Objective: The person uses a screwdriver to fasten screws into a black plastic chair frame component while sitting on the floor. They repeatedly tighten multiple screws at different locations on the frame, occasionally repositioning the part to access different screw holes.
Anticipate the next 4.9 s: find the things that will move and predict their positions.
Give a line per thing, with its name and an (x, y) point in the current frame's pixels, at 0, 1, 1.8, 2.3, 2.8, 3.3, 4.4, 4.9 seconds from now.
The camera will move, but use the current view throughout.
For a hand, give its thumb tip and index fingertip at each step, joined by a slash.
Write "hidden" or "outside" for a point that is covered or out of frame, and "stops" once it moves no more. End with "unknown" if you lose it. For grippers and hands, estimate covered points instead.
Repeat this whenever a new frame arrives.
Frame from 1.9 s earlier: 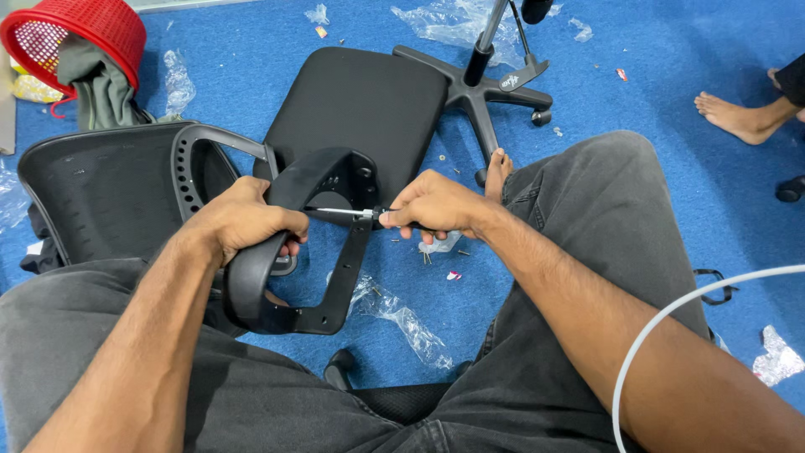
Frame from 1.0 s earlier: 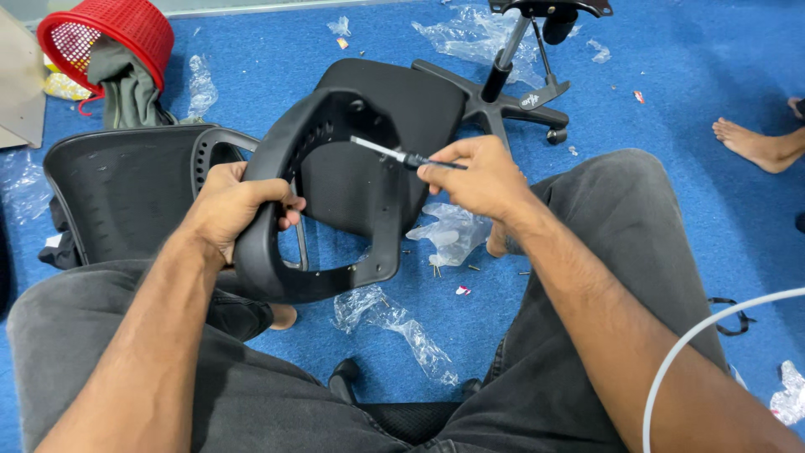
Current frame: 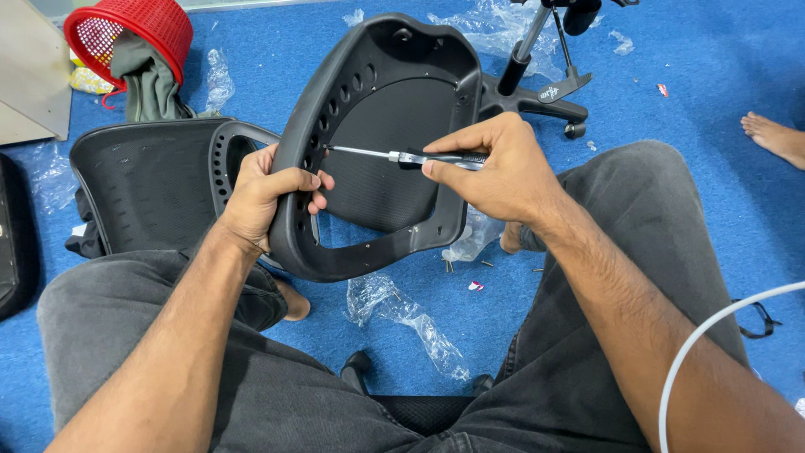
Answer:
black plastic chair armrest frame: (306, 136) (309, 159) (300, 134) (301, 100) (253, 146) (266, 128) (302, 143) (303, 144)
black-handled screwdriver: (407, 157) (405, 180) (425, 181) (443, 174) (434, 168) (396, 164) (411, 155) (413, 157)
left hand: (311, 175)/(316, 159) (326, 201)/(324, 180) (329, 162)/(329, 160) (324, 150)/(327, 124) (249, 110)/(254, 103) (290, 149)/(283, 129) (322, 174)/(320, 157) (323, 174)/(320, 158)
right hand: (431, 168)/(426, 154) (421, 183)/(419, 189) (386, 197)/(421, 224) (405, 184)/(421, 205) (404, 201)/(413, 185) (420, 174)/(420, 171) (432, 153)/(428, 149) (436, 155)/(431, 150)

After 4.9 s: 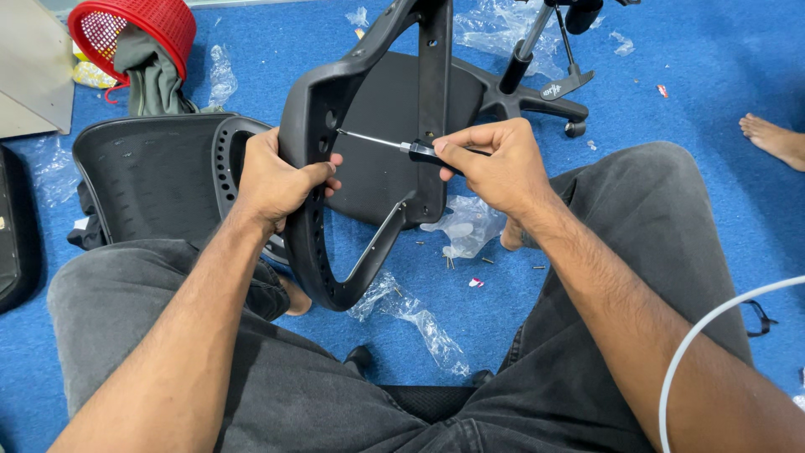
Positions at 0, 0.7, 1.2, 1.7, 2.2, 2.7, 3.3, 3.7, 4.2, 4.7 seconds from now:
black plastic chair armrest frame: (309, 136) (306, 144) (315, 150) (311, 151) (308, 150) (306, 150) (311, 151) stops
black-handled screwdriver: (418, 150) (415, 154) (421, 158) (415, 160) (412, 162) (411, 168) (411, 175) (410, 175) (406, 179) (405, 180)
left hand: (329, 166)/(326, 150) (325, 175)/(326, 151) (327, 186)/(329, 169) (325, 186)/(325, 172) (328, 183)/(322, 172) (323, 187)/(324, 170) (320, 191)/(326, 171) (321, 191)/(326, 174) (320, 192)/(323, 175) (321, 192)/(320, 177)
right hand: (441, 148)/(436, 143) (433, 170)/(431, 149) (447, 177)/(447, 157) (440, 178)/(444, 166) (439, 178)/(442, 167) (435, 188)/(436, 174) (433, 194)/(437, 190) (428, 197)/(436, 191) (423, 198)/(427, 185) (423, 199)/(433, 183)

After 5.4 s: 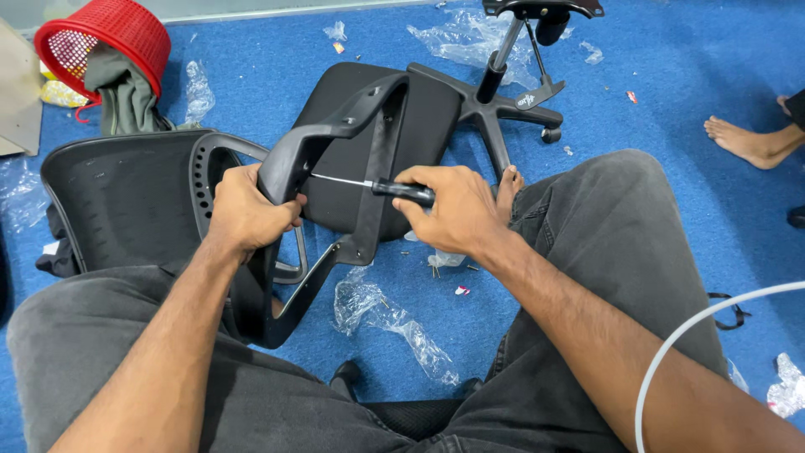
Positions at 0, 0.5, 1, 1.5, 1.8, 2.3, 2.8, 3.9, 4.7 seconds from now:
black-handled screwdriver: (376, 186) (376, 187) (381, 199) (382, 205) (378, 191) (376, 196) (378, 201) (377, 205) (372, 202)
right hand: (403, 205)/(402, 189) (392, 204)/(401, 190) (395, 202)/(404, 218) (396, 208)/(404, 224) (399, 209)/(403, 196) (392, 216)/(401, 211) (391, 200)/(397, 219) (388, 205)/(390, 225) (383, 220)/(390, 218)

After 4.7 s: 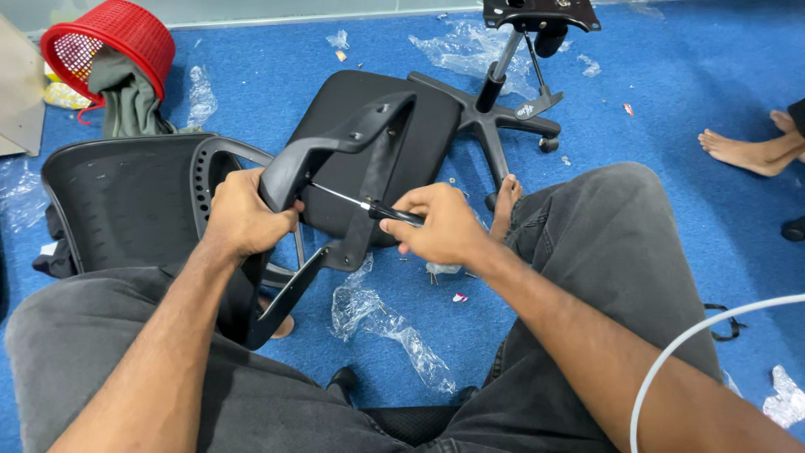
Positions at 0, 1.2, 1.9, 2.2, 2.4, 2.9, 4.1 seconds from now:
black plastic chair armrest frame: (283, 179) (289, 176) (284, 172) (285, 175) (277, 169) (272, 157) (289, 190)
black-handled screwdriver: (372, 208) (377, 214) (374, 200) (375, 204) (373, 194) (360, 193) (356, 231)
left hand: (297, 212)/(290, 200) (293, 216)/(300, 199) (292, 212)/(297, 196) (300, 209)/(299, 197) (303, 199)/(296, 189) (303, 178)/(297, 167) (160, 117)/(277, 135)
right hand: (384, 225)/(390, 224) (384, 212)/(391, 244) (389, 216)/(395, 220) (382, 213)/(405, 234) (387, 209)/(391, 200) (375, 187)/(371, 211) (381, 269)/(397, 255)

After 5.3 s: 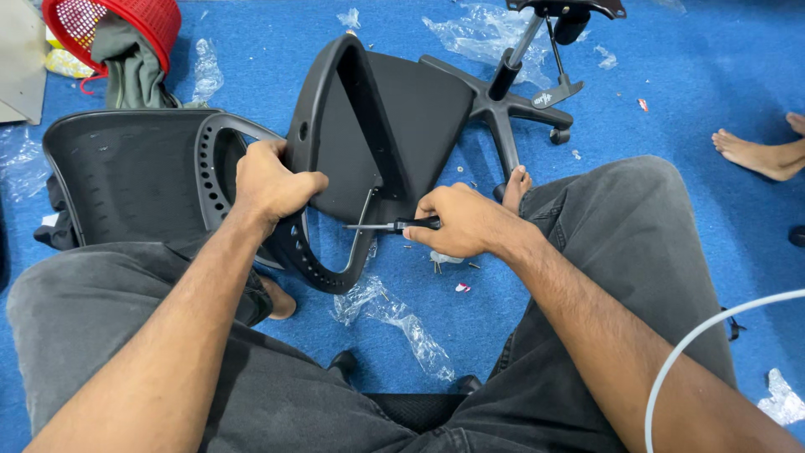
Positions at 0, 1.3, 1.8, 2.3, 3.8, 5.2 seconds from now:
black plastic chair armrest frame: (306, 157) (324, 167) (313, 159) (313, 162) (317, 158) (323, 171)
black-handled screwdriver: (396, 226) (410, 161) (401, 152) (395, 163) (384, 179) (384, 189)
left hand: (318, 182)/(308, 170) (332, 189)/(320, 155) (332, 177)/(330, 137) (334, 180)/(333, 136) (330, 185)/(321, 150) (330, 193)/(324, 161)
right hand: (408, 234)/(424, 220) (431, 171)/(434, 176) (421, 172)/(418, 161) (412, 182)/(415, 170) (398, 196)/(404, 200) (403, 191)/(409, 222)

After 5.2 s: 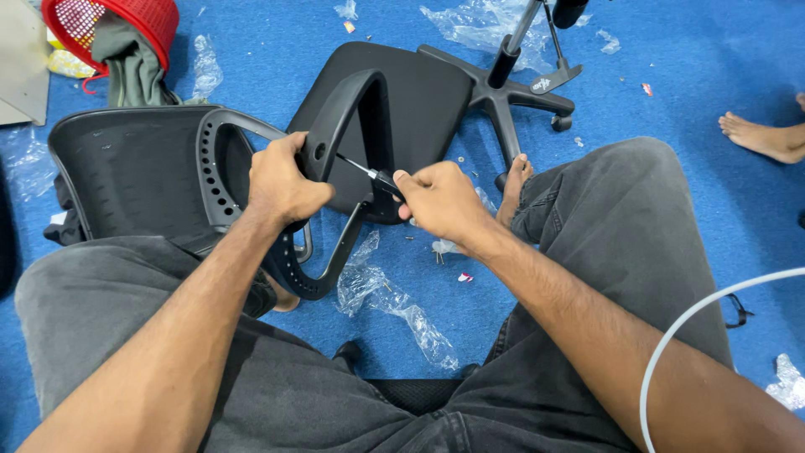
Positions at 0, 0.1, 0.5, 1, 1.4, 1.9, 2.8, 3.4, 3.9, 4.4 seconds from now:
black-handled screwdriver: (379, 179) (380, 179) (375, 166) (374, 164) (371, 166) (376, 167) (370, 170) (377, 159) (377, 166) (378, 172)
left hand: (326, 185)/(319, 153) (326, 186)/(318, 157) (325, 181)/(296, 143) (323, 186)/(293, 145) (317, 181)/(290, 144) (318, 180)/(290, 145) (318, 180)/(289, 147) (320, 180)/(292, 148) stops
right hand: (398, 180)/(405, 211) (380, 184)/(423, 181) (389, 180)/(404, 182) (388, 178)/(406, 170) (388, 180)/(396, 174) (387, 178)/(394, 175) (372, 184)/(388, 178) (394, 173)/(401, 166) (396, 183)/(405, 175) (393, 180)/(399, 195)

